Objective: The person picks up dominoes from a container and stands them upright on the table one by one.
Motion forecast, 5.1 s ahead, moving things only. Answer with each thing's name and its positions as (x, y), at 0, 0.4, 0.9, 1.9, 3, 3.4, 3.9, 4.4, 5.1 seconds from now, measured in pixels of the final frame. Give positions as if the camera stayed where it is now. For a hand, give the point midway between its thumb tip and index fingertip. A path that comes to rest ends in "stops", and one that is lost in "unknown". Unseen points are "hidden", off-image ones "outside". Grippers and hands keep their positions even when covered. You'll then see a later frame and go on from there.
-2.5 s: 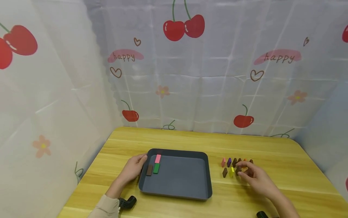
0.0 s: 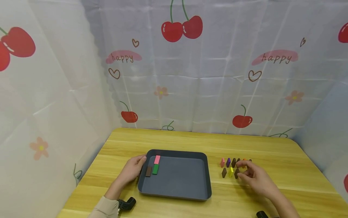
right hand: (238, 169) (231, 164) (211, 159) (180, 152) (159, 157) (156, 160) (157, 162) (159, 163) (160, 163)

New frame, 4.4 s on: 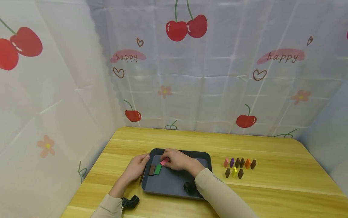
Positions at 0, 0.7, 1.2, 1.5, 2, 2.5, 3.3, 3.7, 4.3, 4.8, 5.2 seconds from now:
pink domino: (165, 162) (165, 162) (168, 162) (171, 161) (179, 159) (186, 159) (198, 161) (206, 163) (223, 164) (238, 167) (247, 169)
right hand: (163, 162) (164, 163) (167, 163) (170, 162) (179, 160) (186, 160) (197, 162) (205, 166) (222, 166) (237, 166) (247, 165)

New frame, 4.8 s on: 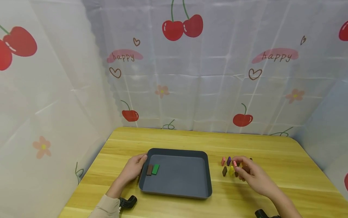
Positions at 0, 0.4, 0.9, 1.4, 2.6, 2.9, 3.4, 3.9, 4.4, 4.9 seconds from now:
pink domino: (235, 165) (244, 167) (245, 169) (243, 171) stops
right hand: (234, 164) (243, 163) (245, 167) (244, 169) (242, 169) (242, 169) (242, 164) (226, 164) (209, 164) (196, 161)

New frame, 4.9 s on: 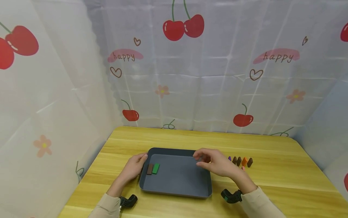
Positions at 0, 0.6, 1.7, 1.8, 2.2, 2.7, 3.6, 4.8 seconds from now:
right hand: (196, 162) (181, 160) (164, 166) (163, 166) (159, 167) stops

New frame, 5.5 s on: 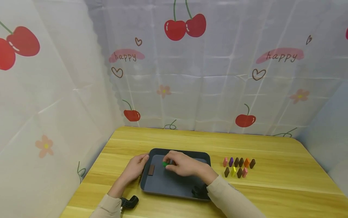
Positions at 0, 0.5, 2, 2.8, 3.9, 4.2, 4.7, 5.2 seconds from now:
green domino: (165, 164) (173, 160) (210, 164) (234, 169) (253, 173) stops
right hand: (166, 166) (175, 163) (210, 166) (233, 168) (252, 169) (251, 171) stops

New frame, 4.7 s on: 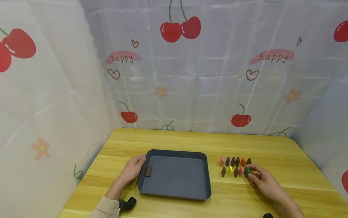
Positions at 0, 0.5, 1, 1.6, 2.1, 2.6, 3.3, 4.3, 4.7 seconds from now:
right hand: (247, 171) (247, 171) (247, 171) (247, 168) (239, 165) (221, 165) (198, 159) (175, 157) (167, 159)

